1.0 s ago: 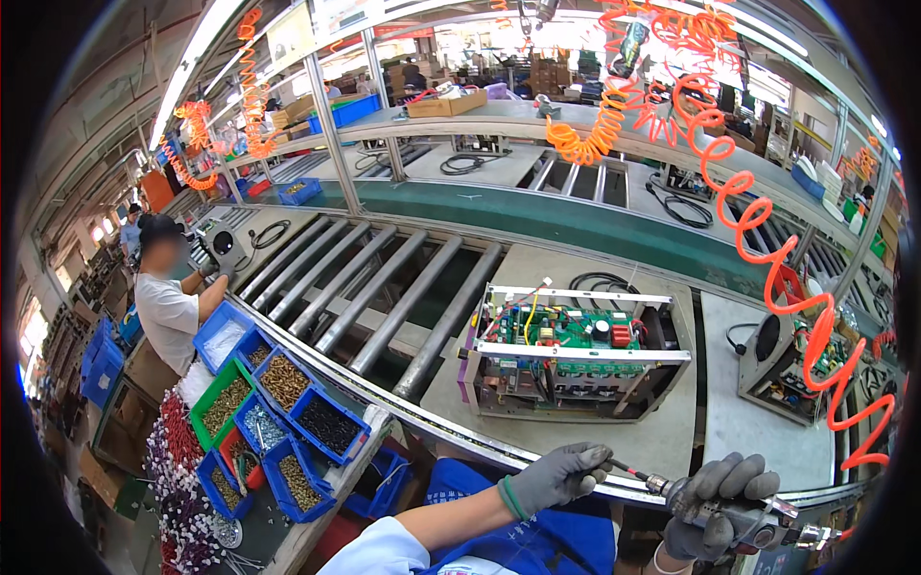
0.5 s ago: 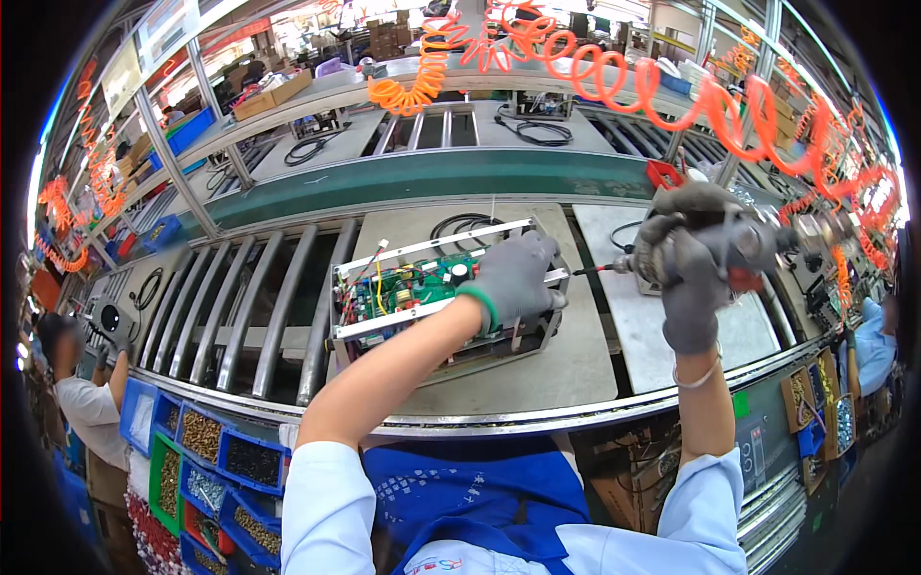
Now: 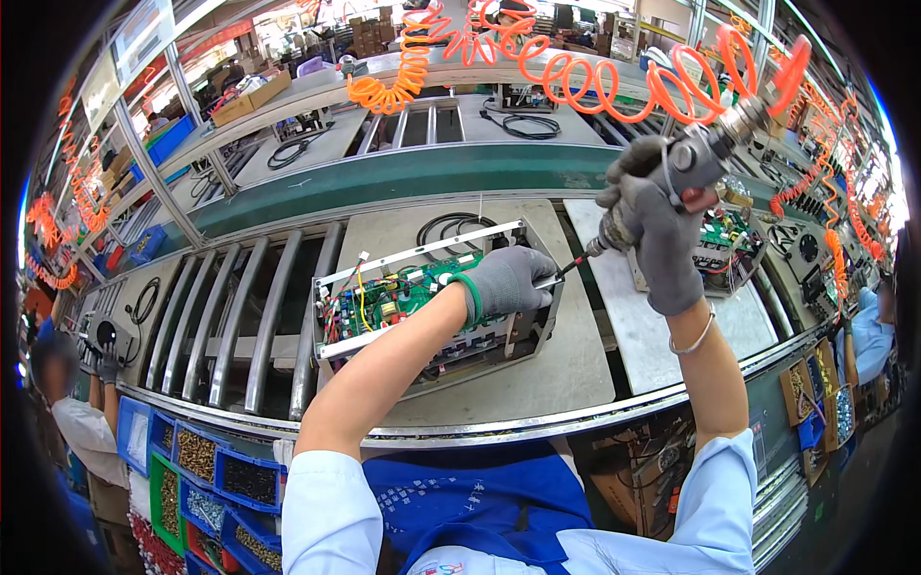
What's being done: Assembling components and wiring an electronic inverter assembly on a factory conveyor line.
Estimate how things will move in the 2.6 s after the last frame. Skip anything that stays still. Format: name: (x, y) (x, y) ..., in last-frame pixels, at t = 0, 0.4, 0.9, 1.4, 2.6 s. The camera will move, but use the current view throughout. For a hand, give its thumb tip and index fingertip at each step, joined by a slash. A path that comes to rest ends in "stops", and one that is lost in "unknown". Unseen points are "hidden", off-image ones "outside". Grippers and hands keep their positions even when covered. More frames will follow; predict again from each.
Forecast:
pneumatic screwdriver: (671, 180) (615, 141) (606, 136) (597, 135) (604, 466)
left hand: (544, 296)/(545, 284) (541, 297)/(539, 288) (541, 300)/(536, 287) (543, 288)/(534, 268) (435, 425)/(457, 432)
right hand: (629, 175)/(631, 149) (589, 143)/(578, 121) (577, 135)/(574, 123) (571, 133)/(566, 123) (575, 477)/(590, 402)

